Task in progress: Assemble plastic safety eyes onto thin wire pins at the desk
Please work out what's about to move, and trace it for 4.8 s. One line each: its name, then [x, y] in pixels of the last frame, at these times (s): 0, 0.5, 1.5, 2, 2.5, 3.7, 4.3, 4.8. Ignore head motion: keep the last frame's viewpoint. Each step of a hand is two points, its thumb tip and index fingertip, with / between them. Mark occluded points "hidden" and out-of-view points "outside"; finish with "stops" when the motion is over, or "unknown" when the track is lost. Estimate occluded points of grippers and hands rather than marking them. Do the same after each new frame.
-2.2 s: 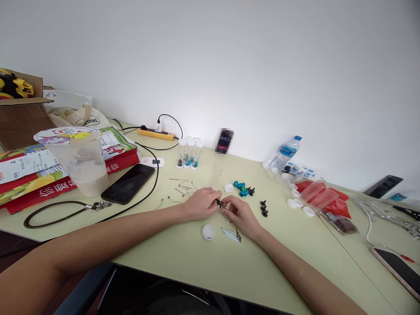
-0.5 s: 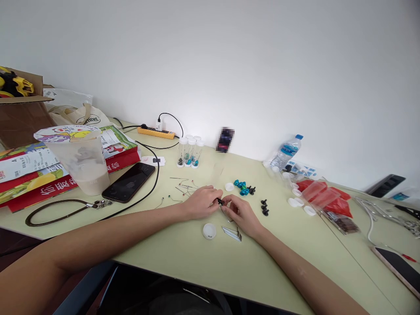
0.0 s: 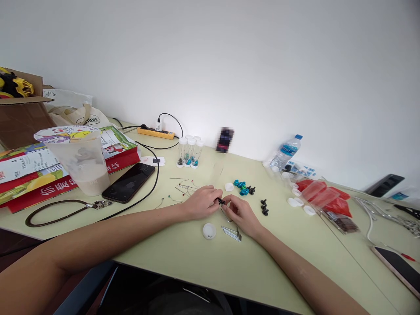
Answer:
right hand: [225, 206]/[224, 206] [227, 203]/[226, 205] [225, 207]/[225, 205] [226, 202]/[225, 204] [225, 202]/[225, 202] [232, 196]/[226, 200] stops

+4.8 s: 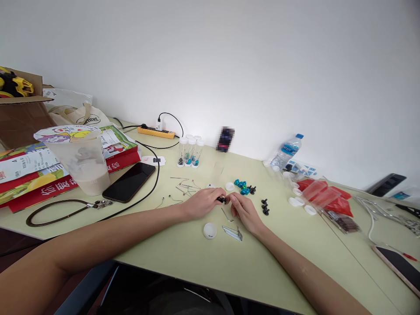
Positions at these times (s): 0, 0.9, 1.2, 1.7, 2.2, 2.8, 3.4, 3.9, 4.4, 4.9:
right hand: [232, 196]/[227, 205] [227, 201]/[224, 203] [226, 202]/[224, 203] [224, 204]/[224, 203] [224, 204]/[225, 203] [225, 202]/[225, 203] [228, 199]/[229, 208] stops

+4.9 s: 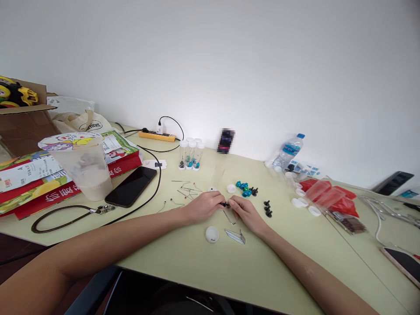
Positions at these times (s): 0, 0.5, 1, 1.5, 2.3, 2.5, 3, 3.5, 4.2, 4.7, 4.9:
right hand: [231, 201]/[231, 210] [231, 199]/[230, 210] [231, 200]/[230, 210] [230, 201]/[230, 210] [235, 198]/[226, 204] [235, 197]/[226, 204] [237, 196]/[226, 201] [236, 197]/[227, 204] [227, 207]/[224, 202] [227, 206]/[225, 205] [229, 202]/[225, 202]

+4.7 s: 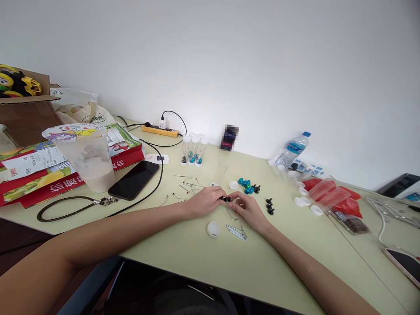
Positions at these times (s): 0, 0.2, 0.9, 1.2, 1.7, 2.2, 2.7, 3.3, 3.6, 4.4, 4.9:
left hand: [227, 201]/[227, 201] [226, 200]/[227, 200] [226, 200]/[227, 198] [226, 200]/[226, 200] [226, 201]/[226, 202] [226, 200]/[226, 202] [226, 201]/[226, 202] [227, 202]/[230, 200] [226, 202]/[226, 202] [224, 197]/[228, 199] [228, 210]/[230, 213]
right hand: [230, 202]/[228, 201] [232, 198]/[228, 198] [236, 195]/[228, 200] [236, 195]/[229, 200] [236, 195]/[228, 201] [237, 195]/[229, 200] [235, 195]/[230, 203] [230, 202]/[228, 202] [228, 204]/[228, 203] [231, 205]/[230, 203] [237, 201]/[236, 198]

